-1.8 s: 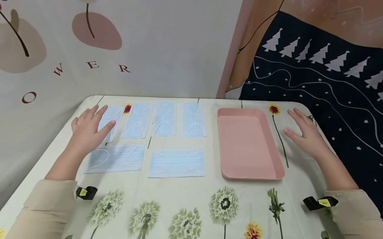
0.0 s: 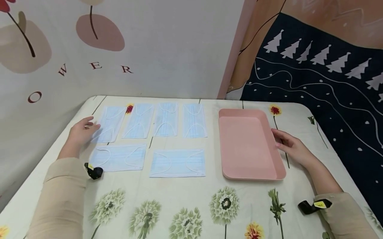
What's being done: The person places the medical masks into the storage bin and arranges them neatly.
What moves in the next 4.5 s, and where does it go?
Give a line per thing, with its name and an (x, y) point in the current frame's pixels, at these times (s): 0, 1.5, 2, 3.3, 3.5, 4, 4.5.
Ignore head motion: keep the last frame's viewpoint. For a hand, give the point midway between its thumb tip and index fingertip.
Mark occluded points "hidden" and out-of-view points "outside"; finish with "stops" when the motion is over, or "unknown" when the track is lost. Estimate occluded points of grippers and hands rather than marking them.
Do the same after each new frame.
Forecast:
light blue medical mask: (109, 124) (109, 125) (109, 122) (131, 108) (141, 108) (164, 111) (186, 111)
left hand: (89, 119) (96, 123) (94, 120) (116, 107) (126, 108) (150, 110) (171, 111)

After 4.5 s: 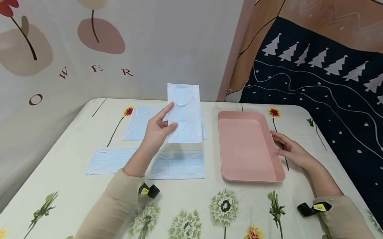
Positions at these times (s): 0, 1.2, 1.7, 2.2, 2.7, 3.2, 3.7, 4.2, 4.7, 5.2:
light blue medical mask: (184, 114) (239, 125) (247, 134) (249, 138) (249, 143) (250, 144) stops
left hand: (171, 114) (226, 124) (234, 131) (237, 136) (238, 139) (241, 142) (241, 146) (242, 147) (243, 140) (234, 136)

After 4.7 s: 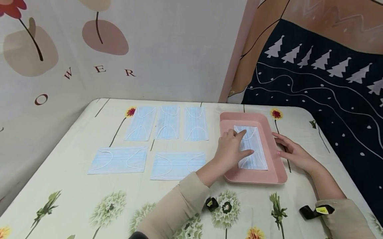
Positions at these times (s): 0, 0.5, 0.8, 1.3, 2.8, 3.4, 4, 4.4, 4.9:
light blue medical mask: (178, 166) (178, 166) (178, 166) (178, 166) (178, 166) (179, 166) (180, 167) (181, 165) (186, 154)
left hand: (245, 142) (236, 137) (224, 139) (200, 148) (178, 159) (178, 160) (179, 164) (180, 159) (182, 148)

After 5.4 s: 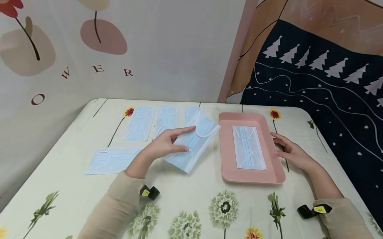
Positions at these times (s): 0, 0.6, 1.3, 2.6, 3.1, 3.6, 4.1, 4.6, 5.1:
light blue medical mask: (193, 142) (218, 136) (243, 141) (249, 144) (250, 146) (249, 147) stops
left hand: (187, 139) (212, 134) (239, 135) (245, 138) (243, 141) (242, 145) (242, 147) (244, 141) (234, 125)

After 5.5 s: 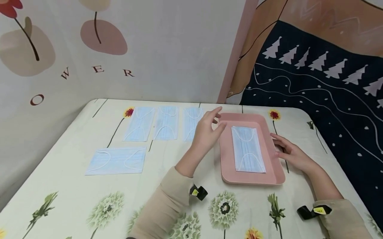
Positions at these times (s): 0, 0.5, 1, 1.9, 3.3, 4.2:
light blue medical mask: (194, 124) (194, 124) (194, 124) (194, 124) (196, 122) (196, 115)
left hand: (218, 115) (194, 109) (183, 115) (185, 122) (189, 121) (190, 110)

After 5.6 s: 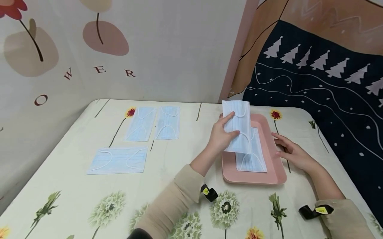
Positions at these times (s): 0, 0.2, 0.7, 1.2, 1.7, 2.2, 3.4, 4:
light blue medical mask: (237, 127) (242, 133) (249, 145) (249, 147) stops
left hand: (232, 122) (237, 127) (246, 138) (246, 142) (246, 143) (243, 146) (240, 128) (202, 110)

